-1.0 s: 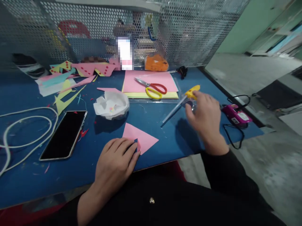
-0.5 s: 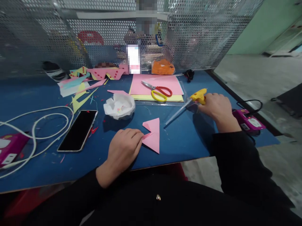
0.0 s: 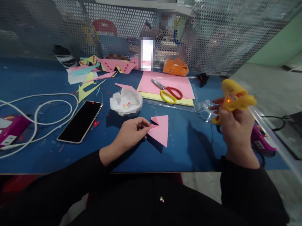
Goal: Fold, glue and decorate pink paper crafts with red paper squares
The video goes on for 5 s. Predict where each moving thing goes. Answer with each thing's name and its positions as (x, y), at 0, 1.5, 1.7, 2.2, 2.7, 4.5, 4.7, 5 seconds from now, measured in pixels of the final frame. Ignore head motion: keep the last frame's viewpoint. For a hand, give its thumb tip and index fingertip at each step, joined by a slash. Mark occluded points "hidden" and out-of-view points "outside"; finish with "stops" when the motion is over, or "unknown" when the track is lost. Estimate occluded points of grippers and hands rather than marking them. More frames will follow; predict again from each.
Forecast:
yellow hot glue gun: hidden (171, 140) (172, 141) (172, 142) (173, 142) (209, 121) (211, 112) (213, 103)

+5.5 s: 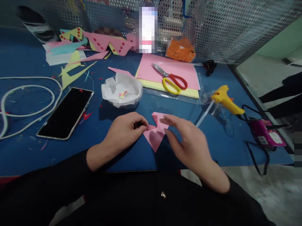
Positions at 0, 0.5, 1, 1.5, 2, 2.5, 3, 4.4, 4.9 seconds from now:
folded pink paper craft: (157, 131) (156, 130) (158, 129) (158, 128) (158, 127) stops
left hand: (145, 126)/(148, 128) (142, 128)/(148, 130) (143, 144)/(152, 132) (136, 141)/(147, 124) (138, 141)/(147, 124) (137, 140)/(147, 123) (139, 142)/(149, 126) (135, 139)/(146, 121) (136, 139)/(146, 122)
right hand: (170, 129)/(165, 117) (161, 135)/(153, 125) (163, 139)/(154, 126) (162, 140)/(152, 129) (157, 144)/(149, 133) (159, 142)/(150, 132) (155, 146)/(147, 134) stops

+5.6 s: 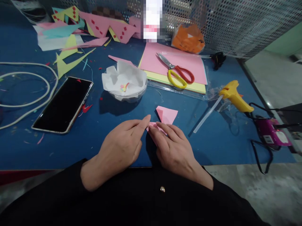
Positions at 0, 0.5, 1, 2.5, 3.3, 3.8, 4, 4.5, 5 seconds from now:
folded pink paper craft: (163, 120) (164, 121) (164, 128) (164, 122) (174, 121) (170, 122) stops
yellow hot glue gun: (234, 95) (234, 95) (234, 95) (252, 82) (207, 125) (203, 133) (203, 134) (201, 133) (200, 134)
left hand: (138, 135)/(149, 117) (138, 134)/(150, 117) (138, 136)/(152, 117) (159, 112)/(155, 114) (165, 114)/(167, 114) (168, 108)/(170, 109) (169, 108)/(172, 109) stops
right hand: (160, 142)/(151, 128) (158, 143)/(148, 129) (178, 144)/(169, 133) (240, 90)/(240, 90) (195, 129)/(191, 125) (189, 136)/(189, 132) stops

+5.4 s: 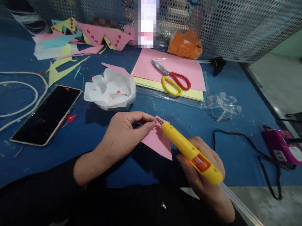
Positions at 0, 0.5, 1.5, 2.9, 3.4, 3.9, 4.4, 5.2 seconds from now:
folded pink paper craft: (159, 139) (159, 139) (158, 138) (155, 139) (153, 140) (148, 140) stops
yellow hot glue gun: (193, 154) (193, 154) (193, 154) (238, 110) (232, 101) (237, 108) stops
left hand: (157, 122)/(161, 122) (156, 122)/(160, 121) (156, 122)/(161, 122) (155, 128)/(155, 131) (156, 131)/(153, 133) (145, 143)/(152, 138) (145, 144)/(152, 138) unknown
right hand: (177, 154)/(181, 151) (177, 154)/(182, 152) (177, 154)/(181, 152) (227, 124)/(230, 113) (234, 110)/(235, 107) (165, 152)/(154, 129) (155, 157)/(153, 135) (160, 157)/(156, 134)

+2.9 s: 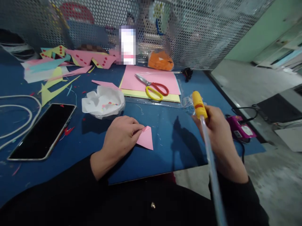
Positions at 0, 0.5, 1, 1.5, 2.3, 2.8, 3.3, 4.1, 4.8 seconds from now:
folded pink paper craft: (146, 137) (144, 138) (140, 138) (138, 136) (139, 137) (139, 136) (138, 139) stops
left hand: (144, 128)/(145, 131) (145, 130)/(143, 133) (137, 142)/(143, 137) (138, 143)/(143, 137) unknown
right hand: (194, 116)/(196, 108) (201, 107)/(202, 104) (154, 145)/(143, 128) (147, 152)/(143, 135) (151, 151)/(146, 133) (149, 152)/(145, 134) stops

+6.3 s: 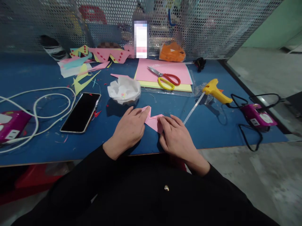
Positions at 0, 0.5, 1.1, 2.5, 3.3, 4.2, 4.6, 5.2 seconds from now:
folded pink paper craft: (151, 121) (151, 120) (151, 120) (152, 121) (145, 122) (148, 123) stops
left hand: (143, 121)/(151, 108) (143, 121)/(150, 108) (143, 122)/(151, 108) (139, 119)/(134, 124) (134, 121)/(129, 130) (142, 130)/(144, 131) (145, 129)/(145, 131) (144, 126)/(144, 129)
right hand: (161, 133)/(158, 118) (161, 132)/(158, 118) (161, 132)/(158, 118) (162, 130)/(162, 124) (152, 127)/(148, 127) (159, 127)/(156, 129) (152, 127)/(151, 130) (152, 127)/(154, 129)

